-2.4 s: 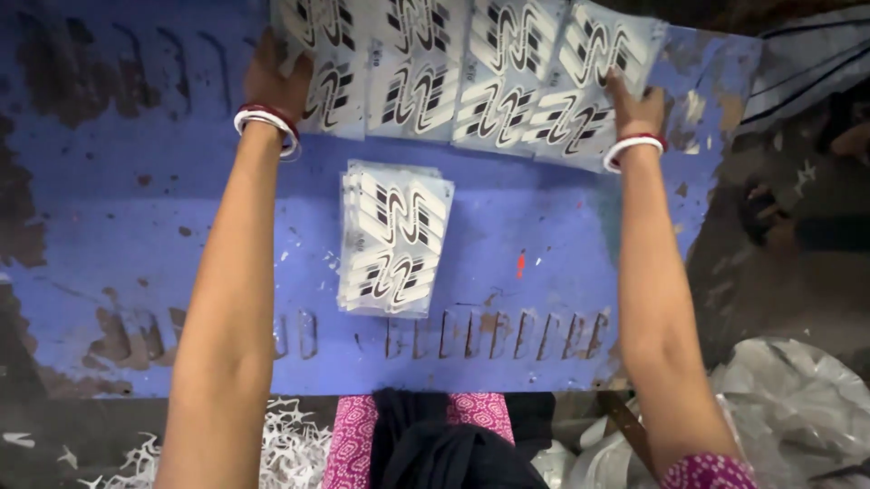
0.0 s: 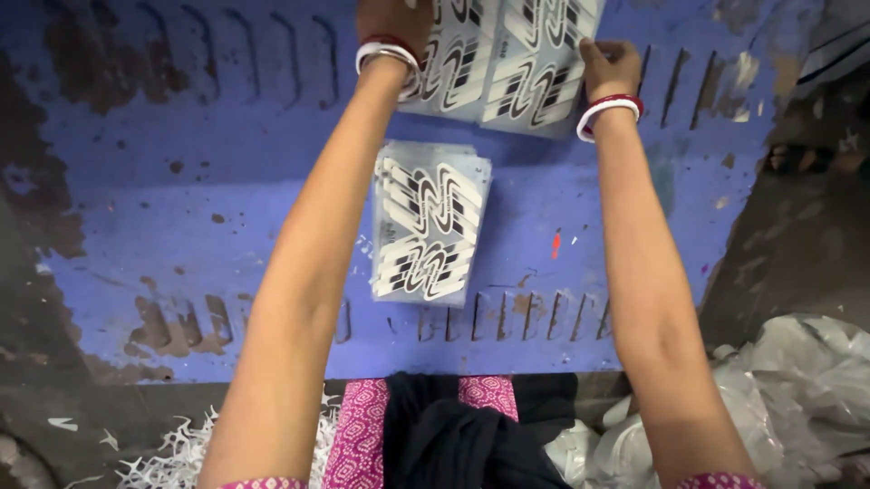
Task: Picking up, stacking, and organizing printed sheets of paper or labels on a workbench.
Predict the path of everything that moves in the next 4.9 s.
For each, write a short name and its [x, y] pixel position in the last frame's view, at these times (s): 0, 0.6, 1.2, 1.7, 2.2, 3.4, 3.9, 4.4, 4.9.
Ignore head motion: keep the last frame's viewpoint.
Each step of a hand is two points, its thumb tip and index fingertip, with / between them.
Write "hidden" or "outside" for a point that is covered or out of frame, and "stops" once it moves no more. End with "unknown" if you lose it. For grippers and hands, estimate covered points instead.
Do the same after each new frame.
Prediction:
thick stack of printed sheets: [430, 225] [430, 225] [430, 225] [430, 225] [430, 225] [430, 225] [425, 220] [458, 210] [454, 216]
printed label sheet: [541, 61] [551, 61] [590, 52] [463, 22] [449, 34] [541, 194] hidden hidden hidden
left hand: outside/[411, 4] [421, 14]/outside [426, 5]/outside [389, 2]/outside [398, 33]/outside [364, 240]/[364, 228] [357, 221]/[380, 216] [431, 244]/[381, 206] [417, 252]/[387, 218]
right hand: [587, 38]/[600, 42] [578, 43]/[595, 54] [616, 50]/[640, 17] [500, 23]/outside [485, 15]/outside [563, 189]/[584, 165] [428, 233]/[444, 204] [506, 213]/[480, 207] [509, 215]/[479, 204]

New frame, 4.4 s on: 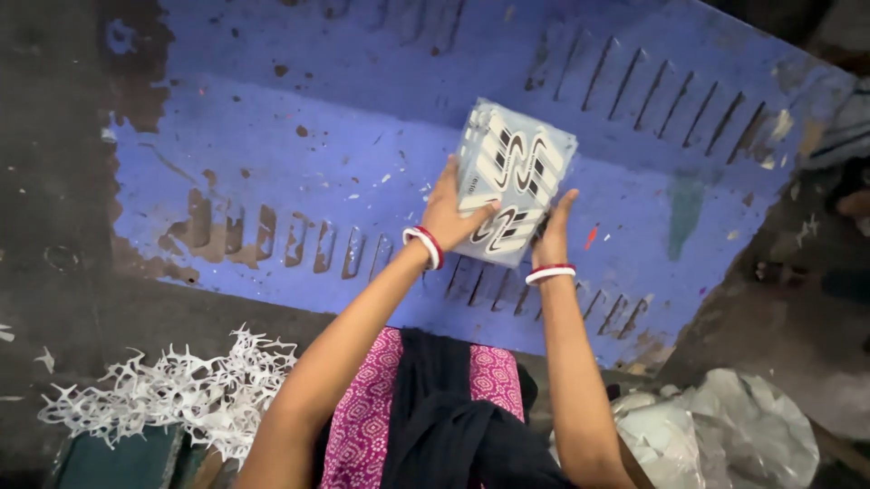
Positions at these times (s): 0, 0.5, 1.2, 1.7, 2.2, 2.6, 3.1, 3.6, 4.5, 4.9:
thick stack of printed sheets: [511, 183] [507, 188] [503, 194] [497, 193] [505, 193] [521, 153] [504, 152] [532, 159] [446, 339] [380, 343]
left hand: [496, 206]/[448, 157] [481, 210]/[449, 171] [471, 212]/[447, 172] [465, 210]/[446, 167] [431, 176]/[421, 159] [422, 176]/[416, 161] [419, 180]/[414, 162] [416, 234]/[408, 220] [340, 363]/[392, 303] [334, 399]/[364, 361]
right hand: [572, 195]/[536, 185] [577, 196]/[535, 181] [584, 195]/[546, 182] [530, 206]/[518, 187] [500, 210]/[543, 192] [488, 194]/[569, 160] [476, 188]/[566, 141] [512, 180]/[593, 138] [440, 369]/[460, 295] [391, 356]/[387, 328]

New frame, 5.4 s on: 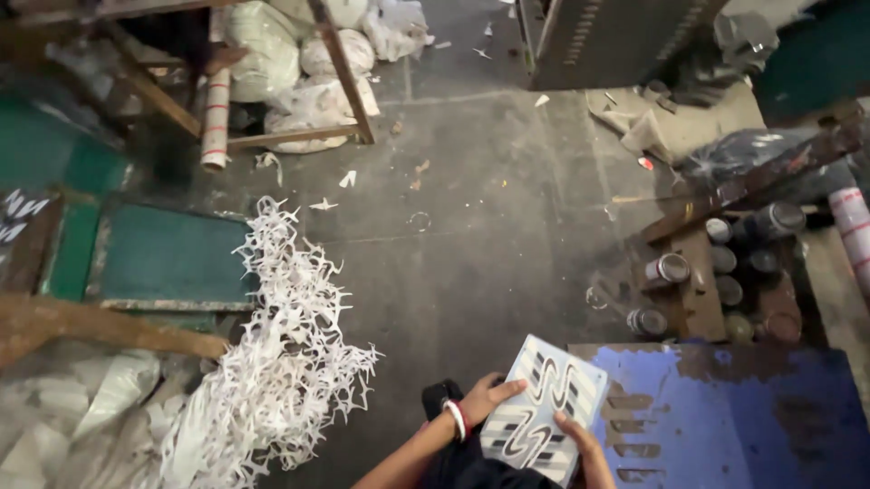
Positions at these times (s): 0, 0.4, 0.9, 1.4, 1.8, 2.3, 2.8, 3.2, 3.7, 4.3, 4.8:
thick stack of printed sheets: [542, 410] [536, 291] [621, 183] [757, 153] [860, 202] outside [824, 332] [749, 337] [835, 402] outside outside
left hand: [520, 383]/[518, 383] [532, 260]/[530, 270] [638, 155]/[616, 168] [791, 129]/[772, 137] outside outside outside outside outside outside outside
right hand: [558, 421]/[547, 407] [561, 293]/[547, 290] [645, 186]/[631, 183] [773, 164]/[761, 163] [867, 216]/[853, 215] outside [836, 348]/[794, 342] [757, 354]/[716, 337] [852, 419]/[784, 417] outside outside

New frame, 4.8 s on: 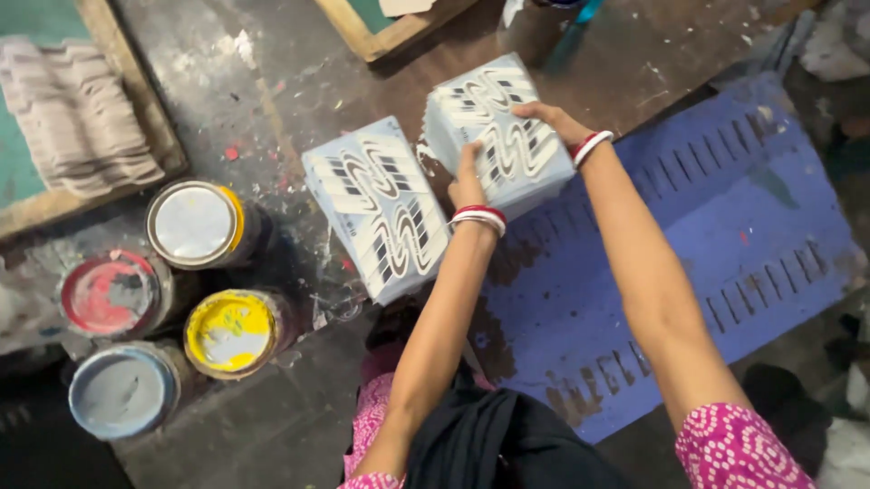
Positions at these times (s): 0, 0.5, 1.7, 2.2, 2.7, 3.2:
thick stack of printed sheets: [499, 134] [569, 117] [540, 74] [539, 74] [543, 71] [563, 78]
left hand: [476, 142]/[480, 157] [543, 126]/[506, 134] [520, 89]/[506, 102] [494, 171]/[438, 139] [470, 193]/[409, 157] [464, 239]/[458, 201]
right hand: [519, 109]/[501, 118] [605, 112]/[583, 110] [568, 43]/[549, 53] [565, 46]/[547, 51] [569, 33]/[554, 43] [592, 55]/[573, 60]

